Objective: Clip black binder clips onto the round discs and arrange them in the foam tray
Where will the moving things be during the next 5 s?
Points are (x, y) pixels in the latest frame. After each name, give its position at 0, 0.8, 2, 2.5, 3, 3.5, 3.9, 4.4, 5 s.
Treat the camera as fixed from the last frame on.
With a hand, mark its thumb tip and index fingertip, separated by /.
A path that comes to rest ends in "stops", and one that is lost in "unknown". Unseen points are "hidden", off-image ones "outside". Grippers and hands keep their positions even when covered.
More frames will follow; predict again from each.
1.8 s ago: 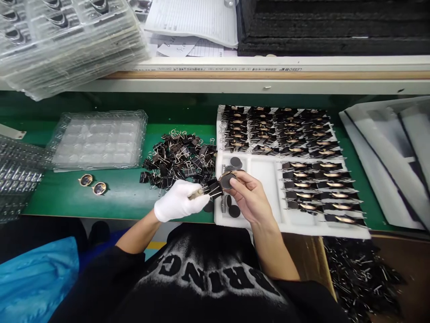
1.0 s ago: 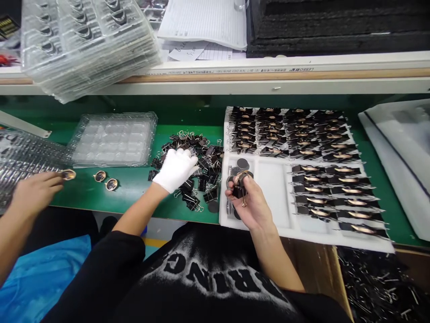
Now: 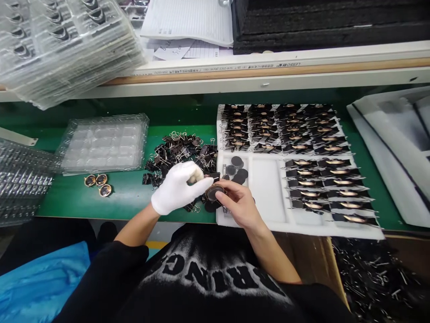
rose-gold watch case with black disc: (215, 193) (232, 189) (268, 197) (309, 227) (316, 215) (317, 214) (314, 218) stops
black binder clip: (211, 205) (244, 192) (281, 198) (324, 232) (328, 217) (330, 216) (326, 220) stops
black binder clip: (212, 178) (216, 186) (255, 196) (293, 222) (304, 214) (306, 213) (302, 216) stops
rose-gold watch case: (105, 190) (105, 190) (105, 190) (105, 190) (105, 190) (105, 190) (105, 190) (112, 191) (120, 191)
left hand: (208, 178)/(195, 184) (210, 192)/(198, 193) (255, 191)/(246, 200) (296, 223)/(276, 222) (315, 224)/(291, 210) (316, 224)/(296, 210) (307, 228)/(291, 220) (131, 168)/(122, 161) (126, 189)/(108, 182)
right hand: (214, 194)/(212, 188) (227, 193)/(227, 187) (281, 207)/(295, 182) (314, 234)/(316, 224) (328, 223)/(353, 222) (331, 222)/(334, 217) (338, 226)/(336, 219) (255, 217)/(254, 202) (247, 205)/(246, 196)

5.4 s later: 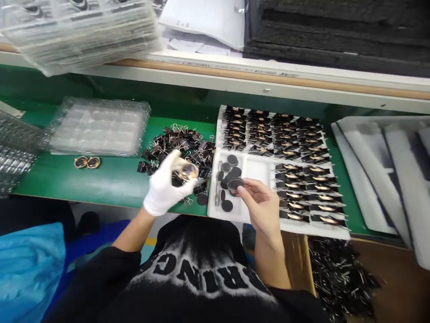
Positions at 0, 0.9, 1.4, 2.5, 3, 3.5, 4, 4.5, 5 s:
rose-gold watch case: (189, 170) (228, 189) (233, 198) (226, 207) (240, 187) (252, 188) (236, 192) (225, 198) (224, 207)
black round disc: (235, 185) (227, 191) (231, 201) (223, 208) (236, 189) (250, 187) (234, 193) (222, 199) (222, 209)
black binder clip: hidden hidden hidden (224, 193) (226, 189) (245, 193) (235, 202) (231, 205) (232, 211)
black binder clip: hidden hidden hidden hidden hidden hidden hidden (216, 187) (213, 200)
left hand: (192, 178)/(179, 150) (227, 195)/(230, 181) (201, 165)/(191, 163) (217, 199)/(202, 195) (219, 193)/(200, 197) (202, 174)/(191, 174) (205, 167)/(198, 174) (206, 192)/(196, 186) (210, 207)/(190, 203)
right hand: (236, 186)/(239, 181) (229, 195)/(228, 187) (231, 201)/(233, 195) (223, 211)/(219, 206) (236, 188)/(236, 182) (256, 183)/(248, 184) (235, 189)/(229, 189) (218, 202)/(217, 197) (218, 213)/(215, 209)

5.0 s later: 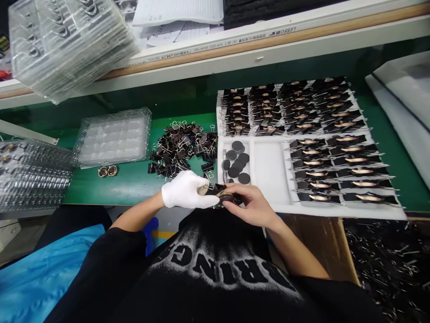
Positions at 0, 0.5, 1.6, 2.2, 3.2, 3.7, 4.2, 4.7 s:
rose-gold watch case: (227, 196) (233, 193) (267, 184) (286, 181) (273, 135) (271, 141) stops
black round disc: (227, 198) (233, 194) (267, 182) (286, 183) hidden hidden hidden hidden
black binder clip: (236, 199) (246, 193) (281, 185) (301, 186) (283, 135) (280, 141) stops
black binder clip: (217, 190) (218, 188) (252, 183) (271, 181) (261, 135) (261, 142) stops
left hand: (215, 198)/(195, 195) (208, 192)/(190, 190) (264, 183)/(252, 184) (282, 181)/(271, 179) (269, 140)/(255, 135) (257, 144)/(251, 137) (120, 153)/(123, 151) (120, 177)/(121, 179)
right hand: (223, 202)/(220, 198) (231, 196)/(230, 197) (266, 195)/(301, 167) (282, 185)/(284, 179) (286, 192)/(290, 180) (261, 191)/(255, 180) (233, 193)/(235, 188) (235, 194)/(243, 191)

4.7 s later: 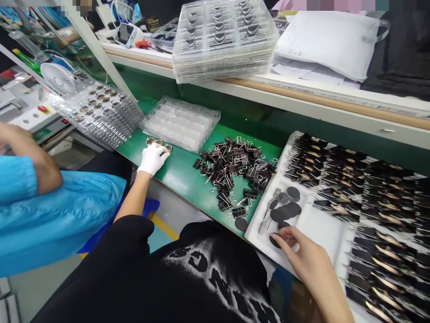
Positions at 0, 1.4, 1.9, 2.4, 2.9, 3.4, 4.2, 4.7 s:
rose-gold watch case: (167, 149) (270, 204) (271, 216) (275, 220) (277, 215) (279, 214) (289, 227) (299, 223)
black round disc: (275, 240) (272, 213) (271, 218) (275, 220) (276, 214) (276, 215) (287, 229) (294, 223)
black binder clip: hidden hidden hidden hidden hidden (260, 185) (270, 212) (275, 214)
left hand: (169, 153)/(167, 154) (264, 201)/(250, 209) (267, 216)/(251, 216) (230, 170)/(217, 174) (237, 176)/(224, 177) (259, 176)/(243, 183) (263, 210)/(244, 207) (267, 210)/(245, 207)
right hand: (273, 235)/(278, 237) (276, 226)/(278, 219) (269, 223)/(281, 217) (278, 217)/(268, 215) (277, 213)/(273, 211) (277, 214)/(272, 207) (285, 227)/(280, 221) (293, 221)/(290, 216)

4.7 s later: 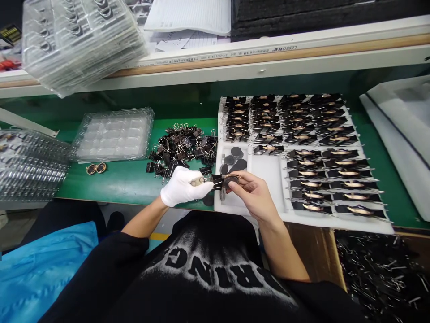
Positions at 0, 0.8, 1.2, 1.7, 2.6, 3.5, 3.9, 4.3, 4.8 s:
rose-gold watch case: (231, 181) (235, 180) (223, 179) (240, 175) (208, 187) (198, 189) (196, 191) (196, 196) (197, 197)
black round disc: (230, 182) (235, 182) (223, 179) (240, 174) (208, 188) (199, 191) (196, 193) (198, 193) (200, 193)
black binder clip: (218, 182) (222, 185) (213, 183) (237, 183) (204, 200) (192, 199) hidden hidden hidden
left hand: (210, 182)/(193, 190) (213, 188)/(207, 191) (214, 186)/(202, 198) (172, 167)/(164, 172) (196, 178)/(191, 184) (167, 153)/(178, 172) (190, 146)/(190, 169) (200, 162)/(194, 176) (200, 163)/(195, 181)
right hand: (228, 182)/(227, 178) (229, 181)/(229, 176) (219, 178)/(219, 176) (242, 169)/(239, 171) (203, 191)/(200, 188) (195, 192)/(191, 188) (191, 191)/(189, 191) (193, 197)/(189, 195) (194, 201)/(190, 199)

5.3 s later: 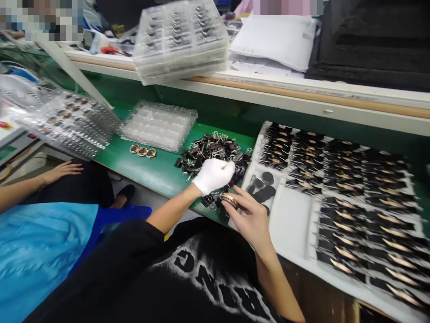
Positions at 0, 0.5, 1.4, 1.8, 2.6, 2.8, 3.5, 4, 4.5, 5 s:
rose-gold watch case: (230, 201) (227, 205) (169, 204) (172, 202) (176, 199) (177, 198) (175, 196) stops
black binder clip: hidden hidden (167, 211) (170, 210) (175, 207) (177, 205) (177, 202) stops
left hand: (233, 163)/(224, 179) (210, 167)/(206, 176) (184, 156)/(179, 155) (186, 159)/(180, 154) (181, 157)/(177, 153) (182, 158)/(178, 152) (185, 160)/(181, 153) stops
right hand: (226, 202)/(223, 197) (223, 205)/(219, 202) (166, 201)/(165, 202) (169, 199)/(166, 202) (169, 201)/(168, 207) (173, 201)/(170, 206) (173, 201)/(176, 207) (171, 196)/(174, 206) (169, 196)/(173, 205) (170, 197)/(173, 202)

